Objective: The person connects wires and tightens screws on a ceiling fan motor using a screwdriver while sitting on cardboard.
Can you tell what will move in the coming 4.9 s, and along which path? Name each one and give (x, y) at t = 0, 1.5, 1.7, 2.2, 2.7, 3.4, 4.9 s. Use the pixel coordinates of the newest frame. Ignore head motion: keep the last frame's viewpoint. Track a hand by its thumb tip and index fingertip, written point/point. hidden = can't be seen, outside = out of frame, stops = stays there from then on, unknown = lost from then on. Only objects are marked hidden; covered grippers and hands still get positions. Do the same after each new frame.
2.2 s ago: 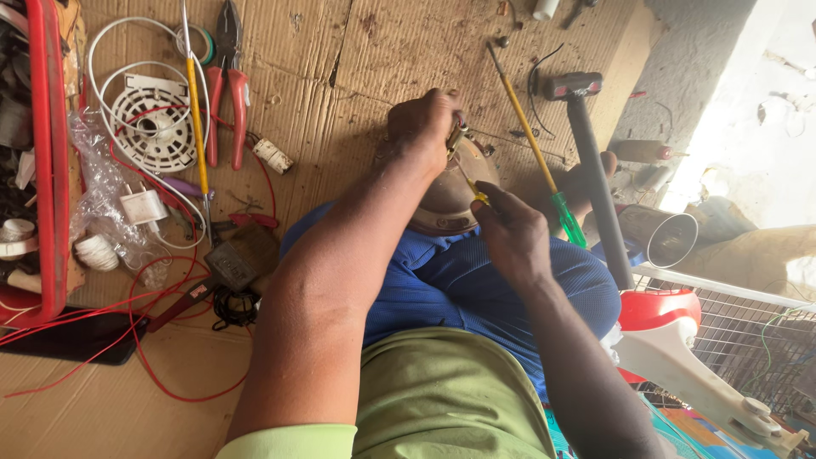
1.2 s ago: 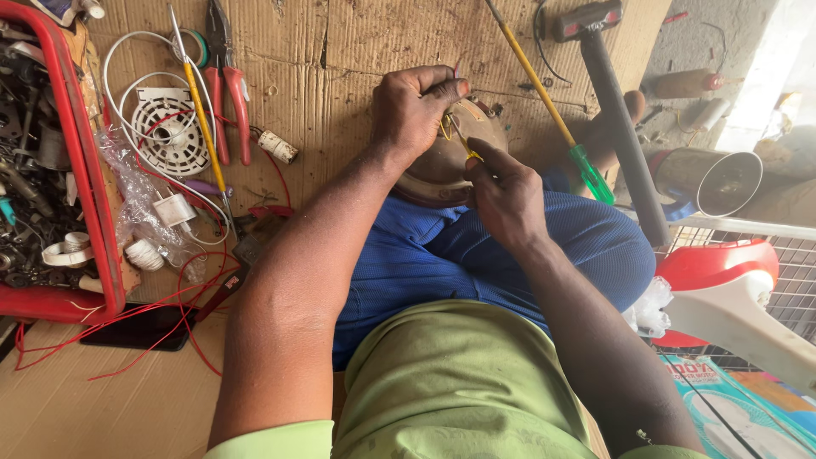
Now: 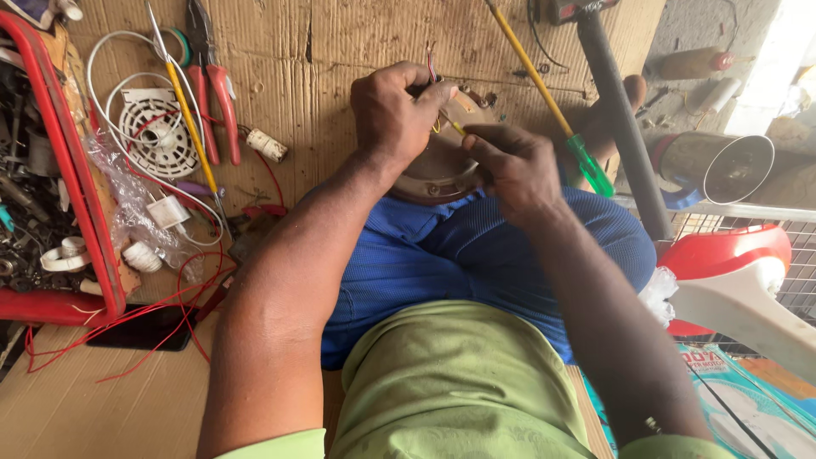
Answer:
small yellow-handled screwdriver: (460, 131) (457, 124) (456, 123) (458, 124) (468, 138) (468, 148) (482, 85)
left hand: (449, 86)/(435, 86) (447, 89)/(433, 90) (450, 91)/(434, 91) (452, 88)/(440, 86) (453, 92)/(445, 87) (435, 106)/(437, 101) (424, 111)/(420, 111)
right hand: (469, 143)/(463, 133) (468, 141)/(459, 122) (461, 144)/(453, 116) (467, 147)/(458, 127) (465, 148)/(463, 125) (464, 162)/(466, 137) (449, 48)/(460, 61)

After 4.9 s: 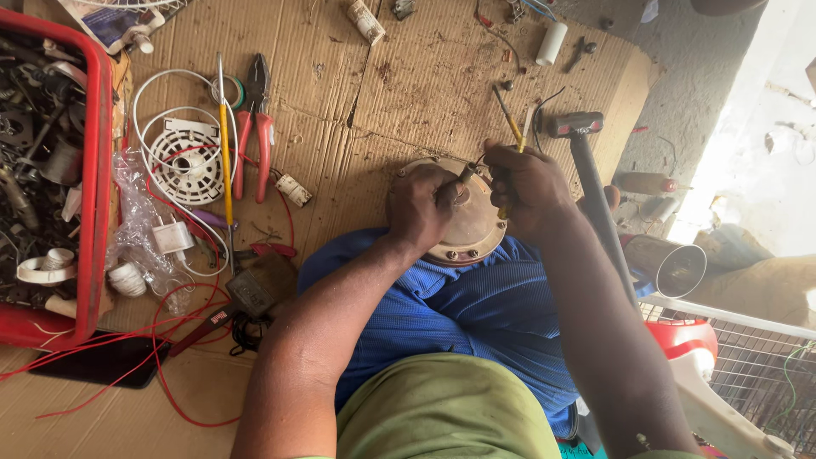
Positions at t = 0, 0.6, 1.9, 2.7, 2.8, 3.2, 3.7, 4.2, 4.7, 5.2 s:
small yellow-handled screwdriver: (511, 176) (514, 198) (484, 210) (480, 219) (477, 218) (478, 209) (483, 231) (497, 209) (490, 203) (478, 208)
bunch of thin coloured motor wires: (473, 166) (470, 162) (472, 156) (463, 182) (463, 183) (463, 181) (467, 185) (464, 183) (468, 163) (470, 164)
left hand: (456, 187)/(453, 186) (462, 187)/(452, 191) (477, 186)/(472, 180) (474, 196)/(469, 172) (475, 196)/(470, 170) (470, 194)/(469, 174) (484, 174)/(468, 166) stops
right hand: (490, 145)/(495, 155) (494, 194)/(495, 178) (469, 219)/(469, 221) (484, 230)/(481, 214) (484, 226)/(479, 213) (486, 214)/(478, 212) (491, 216)/(482, 213) (494, 220)/(501, 197) (492, 215)/(490, 197) (484, 217)/(475, 214)

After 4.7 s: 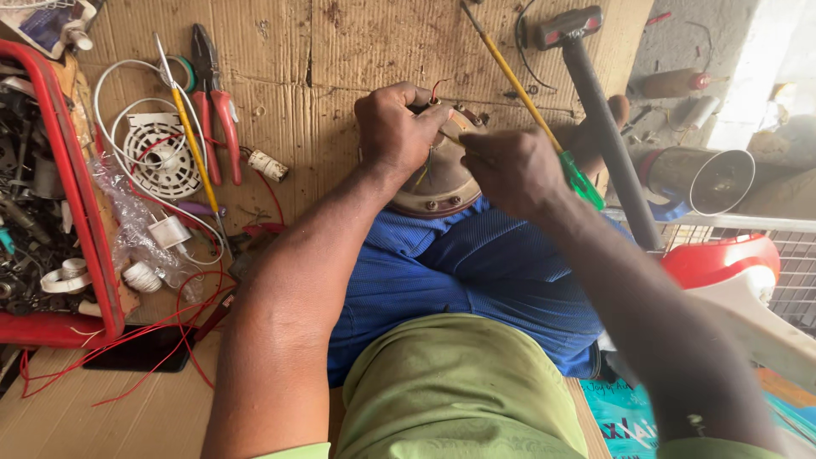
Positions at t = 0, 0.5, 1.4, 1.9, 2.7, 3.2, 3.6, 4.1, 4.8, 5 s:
small yellow-handled screwdriver: (460, 145) (452, 153) (455, 155) (452, 154) (460, 158) (469, 182) (460, 167) (458, 216) (455, 102) (456, 103)
bunch of thin coloured motor wires: (432, 105) (434, 105) (438, 107) (432, 132) (424, 148) (426, 151) (435, 140) (437, 135) (433, 152) (427, 154)
left hand: (446, 107)/(433, 105) (447, 110)/(432, 103) (447, 113)/(434, 107) (448, 112)/(440, 109) (432, 134)/(422, 128) (425, 140)/(432, 124) (430, 138)/(437, 128) (435, 139)/(427, 134) (432, 174)/(432, 179) (424, 182)/(428, 191)
right hand: (464, 159)/(460, 139) (458, 163)/(451, 161) (472, 159)/(459, 155) (466, 160)/(459, 166) (468, 176)/(474, 159) (458, 183)/(455, 164) (451, 188)/(442, 155) (471, 236)/(444, 199) (434, 101)/(445, 119) (434, 111)/(449, 126)

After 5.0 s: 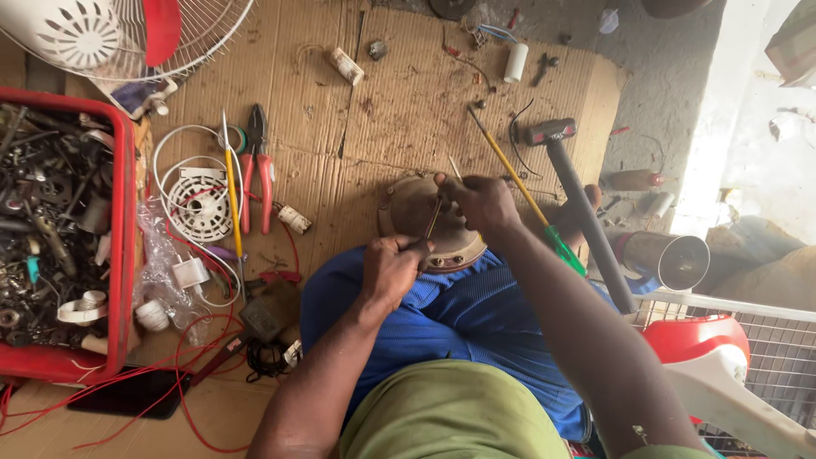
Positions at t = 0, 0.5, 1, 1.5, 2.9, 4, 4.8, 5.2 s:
small yellow-handled screwdriver: (460, 180) (466, 218) (473, 259) (511, 65) (499, 216) (485, 208) (486, 206) (480, 213)
bunch of thin coloured motor wires: (433, 219) (454, 188) (448, 223) (450, 220) (433, 174) (437, 169) (435, 166) (429, 169)
white cylindrical capacitor with leads: (515, 62) (515, 62) (515, 62) (521, 41) (513, 60) stops
small wire connector block: hidden hidden hidden hidden (464, 215) (453, 206) (448, 200) (445, 197)
left hand: (430, 242)/(433, 251) (454, 177)/(449, 160) (456, 184)/(454, 176) (458, 198)/(456, 189) (461, 219)/(446, 189) (445, 211)/(433, 192) stops
right hand: (442, 185)/(453, 197) (448, 213)/(446, 209) (454, 247)/(453, 258) (488, 64)/(501, 54) (469, 215)/(471, 201) (464, 207)/(466, 196) (462, 205)/(463, 191) (487, 226)/(493, 211)

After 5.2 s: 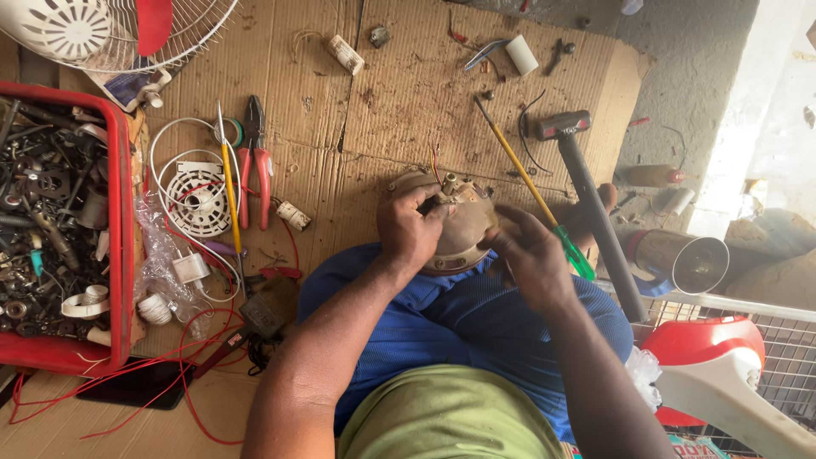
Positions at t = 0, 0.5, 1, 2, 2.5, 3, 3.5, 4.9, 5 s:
small yellow-handled screwdriver: (488, 216) (480, 226) (477, 226) (477, 233) (480, 232) (475, 285) (568, 261) (533, 201) (535, 204)
round ceiling fan motor: (441, 224) (443, 225) (443, 224) (446, 226) (446, 221) (440, 203) (440, 203) (446, 219) (447, 219)
bunch of thin coloured motor wires: (435, 170) (437, 165) (437, 165) (433, 165) (443, 166) (444, 151) stops
small wire connector block: (451, 199) (453, 196) (450, 195) (453, 201) (453, 199) (484, 218) (488, 232) (457, 194) (458, 194)
left hand: (453, 209)/(439, 189) (454, 207)/(438, 184) (454, 208)/(439, 187) (454, 207)/(446, 192) (453, 209)/(448, 196) (458, 221)/(458, 203) (461, 234)/(461, 213) (451, 202)/(438, 187) (451, 201)/(439, 186)
right hand: (495, 231)/(501, 213) (486, 243)/(489, 229) (483, 235)/(488, 223) (480, 245)/(485, 232) (482, 248)/(488, 232) (496, 301)/(485, 286) (584, 271)/(568, 248) (514, 185)/(511, 189) (515, 193)/(519, 189)

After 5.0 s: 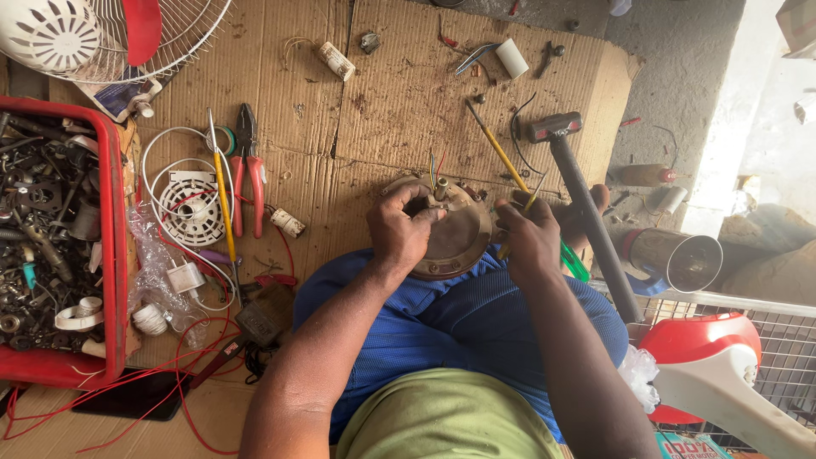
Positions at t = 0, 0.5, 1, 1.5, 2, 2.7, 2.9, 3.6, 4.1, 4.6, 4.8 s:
small yellow-handled screwdriver: (524, 210) (475, 241) (470, 235) (471, 234) (470, 236) (468, 238) (470, 235) (469, 235) (470, 234) (473, 244) (466, 242)
right hand: (503, 200)/(508, 196) (477, 254)/(480, 238) (472, 247)/(477, 233) (468, 238)/(476, 227) (475, 232)/(472, 236) (475, 233)/(472, 235) (474, 235)/(478, 230) (478, 232)/(475, 239) (474, 229)/(470, 232) (479, 224)/(473, 228) (467, 245)/(466, 234)

